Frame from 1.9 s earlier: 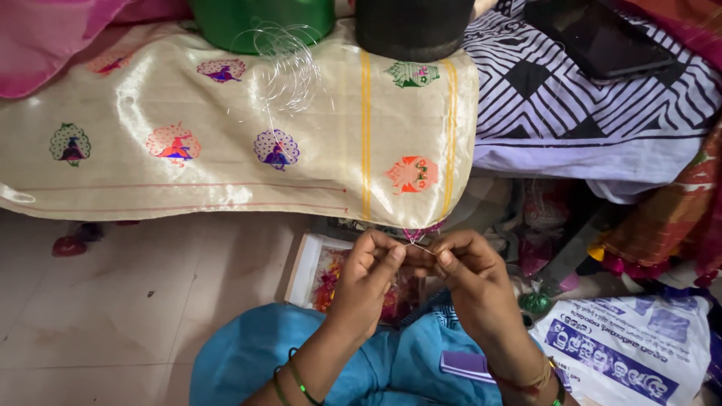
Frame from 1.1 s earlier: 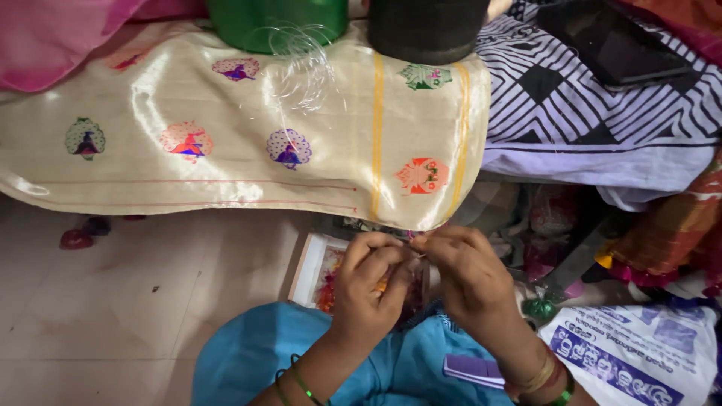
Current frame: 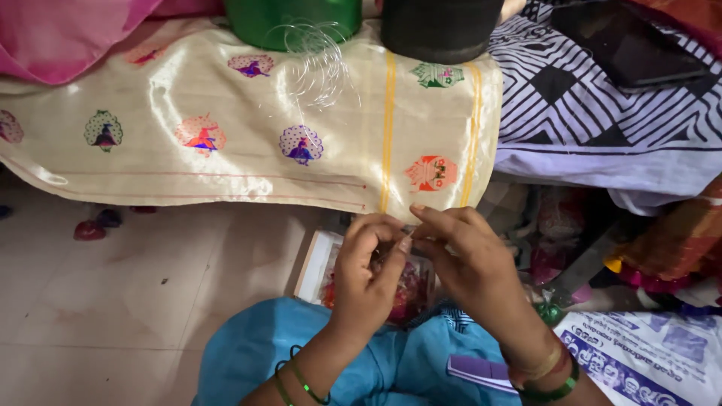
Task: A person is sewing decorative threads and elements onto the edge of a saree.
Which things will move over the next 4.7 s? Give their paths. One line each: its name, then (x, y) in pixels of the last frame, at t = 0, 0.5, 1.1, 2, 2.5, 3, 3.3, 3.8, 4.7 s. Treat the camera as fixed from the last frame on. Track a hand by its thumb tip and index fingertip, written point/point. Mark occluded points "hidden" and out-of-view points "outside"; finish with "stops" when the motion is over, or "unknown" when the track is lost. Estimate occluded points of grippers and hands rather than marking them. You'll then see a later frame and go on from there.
black-handled scissors: hidden hidden hidden hidden outside (524, 370) (532, 331) (486, 291) hidden
needle with white thread: (408, 233) (410, 237) (426, 244) (427, 231) (417, 221) (417, 224) (411, 229) (410, 233) (460, 342)
left hand: (405, 242)/(400, 240) (409, 249)/(403, 239) (412, 248)/(411, 247) (413, 228)/(411, 222) (407, 219)/(410, 216) (407, 223)/(408, 225) (412, 235)/(411, 236) (406, 241)/(402, 241) (461, 336)/(459, 330)
right hand: (424, 243)/(417, 210) (430, 252)/(420, 230) (445, 247)/(440, 247) (462, 365)/(465, 372) unknown

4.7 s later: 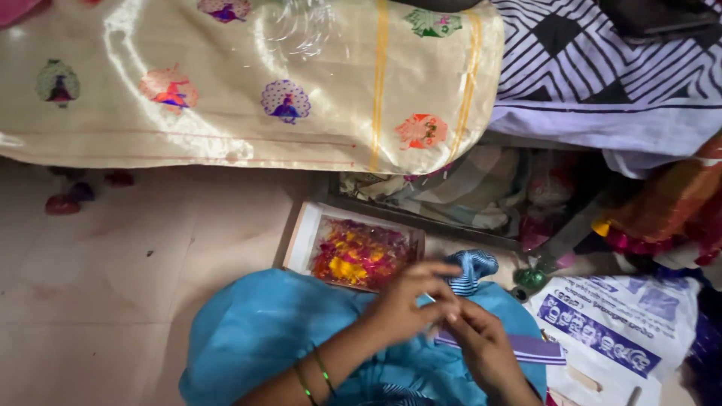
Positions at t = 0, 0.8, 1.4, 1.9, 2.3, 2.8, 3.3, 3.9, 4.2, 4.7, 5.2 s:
needle with white thread: (449, 314) (425, 284) (544, 328) (502, 315) hidden hidden hidden hidden hidden hidden hidden
left hand: (449, 308)/(447, 301) (323, 256)/(318, 243) (409, 161)/(402, 155) (406, 164)/(403, 162) (410, 169)/(407, 166) (408, 171)/(409, 171) (413, 172)/(407, 156) (407, 148)/(437, 154) (397, 165)/(421, 165) (429, 317)/(436, 324) (365, 340)/(367, 346)
right hand: (452, 319)/(440, 305) (546, 301)/(547, 294) (550, 327)/(547, 317) (509, 321)/(504, 311) (498, 320)/(493, 313) (484, 317)/(480, 311) (499, 315)/(491, 304) (505, 313)/(499, 304) (492, 311)/(489, 302) (505, 269)/(505, 260) (641, 261)/(655, 255)

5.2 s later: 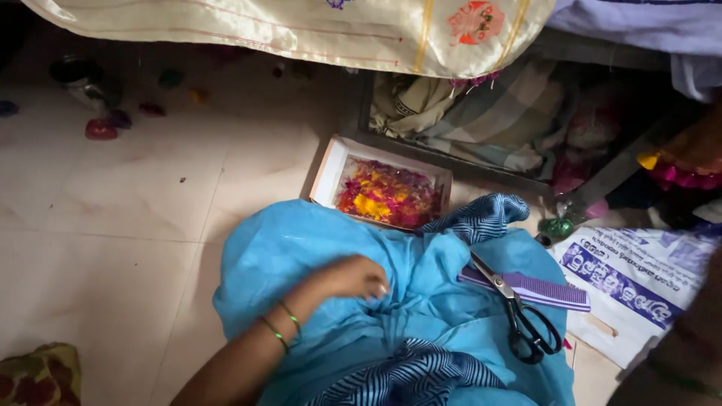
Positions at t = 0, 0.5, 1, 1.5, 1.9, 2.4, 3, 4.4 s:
needle with white thread: hidden (554, 213) (494, 229) (496, 230) (438, 232) (438, 230) (436, 228) (446, 128)
left hand: (383, 287)/(384, 293) (390, 318)/(391, 318) (387, 328)/(389, 325) (378, 306)/(382, 304) (418, 225)/(421, 203) (423, 226)/(422, 202) (422, 226)/(418, 203) (435, 105)/(434, 116)
right hand: (670, 207)/(685, 200) (570, 208)/(598, 179) (501, 231)/(515, 203) (503, 233)/(513, 209) (449, 242)/(445, 234) (447, 242)/(444, 230) (445, 238)/(443, 228) (480, 116)/(471, 115)

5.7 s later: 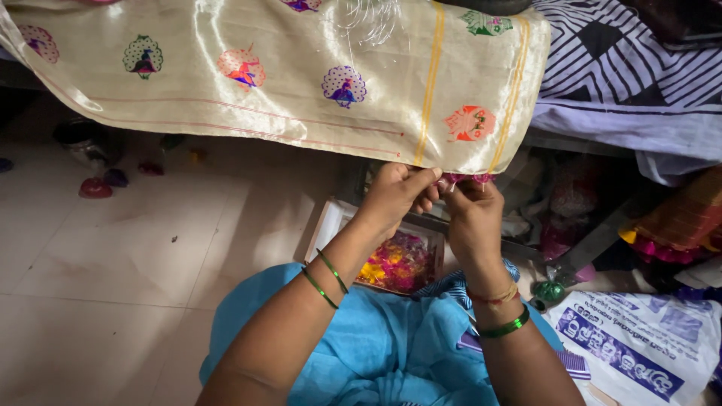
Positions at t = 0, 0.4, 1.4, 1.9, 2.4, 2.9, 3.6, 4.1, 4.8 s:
needle with white thread: (441, 185) (443, 185) (439, 199) (435, 224) (429, 240) (442, 199) (442, 181) (438, 182) (414, 257)
left hand: (435, 172)/(438, 186) (437, 171)/(439, 186) (432, 173)/(437, 173) (436, 179)/(438, 177) (435, 176)/(439, 176) (426, 192)/(424, 191) (424, 196)/(420, 197) (430, 198)/(430, 193) (422, 201)/(431, 202)
right hand: (444, 182)/(446, 175) (446, 181)/(453, 165) (444, 222)/(441, 218) (425, 278)/(425, 279) (424, 324)/(418, 317) (455, 208)/(456, 194) (464, 193)/(449, 181) (452, 201)/(438, 186) (401, 326)/(402, 326)

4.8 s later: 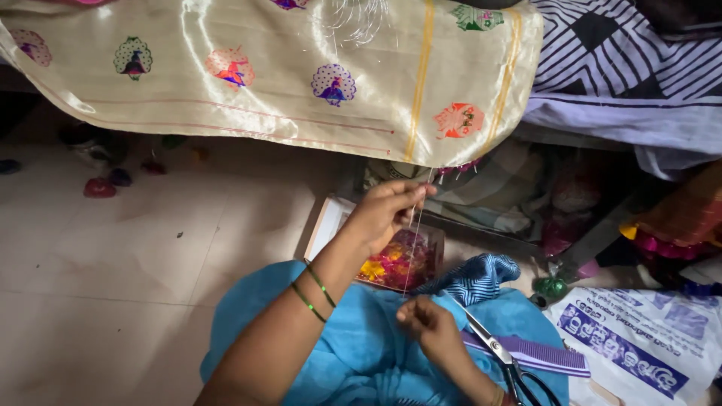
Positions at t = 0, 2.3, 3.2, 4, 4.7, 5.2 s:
needle with white thread: (413, 248) (478, 209) (482, 221) (447, 248) (449, 274) (445, 279)
small pink bead: hidden hidden hidden (428, 270) (439, 286) (433, 286)
left hand: (420, 192)/(429, 193) (410, 274)/(417, 272) (388, 369)/(387, 366) (421, 275)/(436, 268) (431, 292)/(443, 281) (428, 293)/(438, 281)
right hand: (401, 316)/(402, 316) outside/(716, 322) (605, 287)/(599, 284) (486, 306)/(470, 290) (460, 314)/(461, 295) (457, 314)/(455, 297)

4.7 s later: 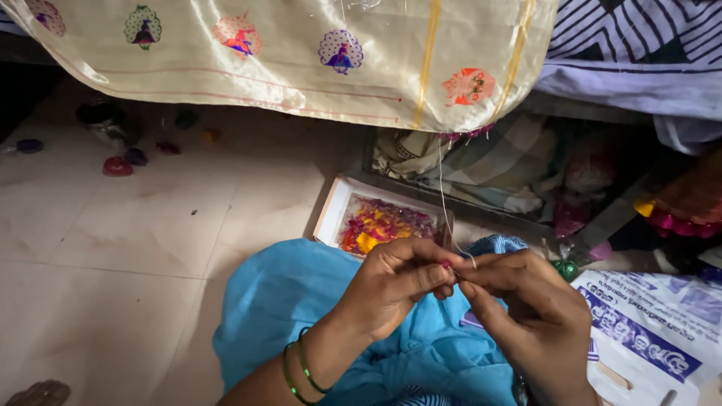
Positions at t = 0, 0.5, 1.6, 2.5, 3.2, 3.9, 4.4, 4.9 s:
needle with white thread: (456, 253) (452, 259) (449, 246) (453, 291) (442, 292) (445, 291) (437, 282) (452, 289)
small pink bead: (446, 265) (440, 266) (439, 230) hidden hidden hidden hidden hidden
left hand: (438, 271)/(450, 261) (434, 273)/(445, 261) (442, 159)/(449, 166) (411, 284)/(410, 291) (428, 284)/(437, 253) (433, 286)/(438, 252) (410, 325)/(423, 318) (422, 285)/(426, 272)
right hand: (467, 292)/(467, 273) (464, 292)/(461, 276) (492, 310)/(490, 305) (538, 302)/(535, 299) (453, 299)/(454, 295) (451, 302)/(453, 297) (478, 291)/(473, 274) (480, 296)/(477, 290)

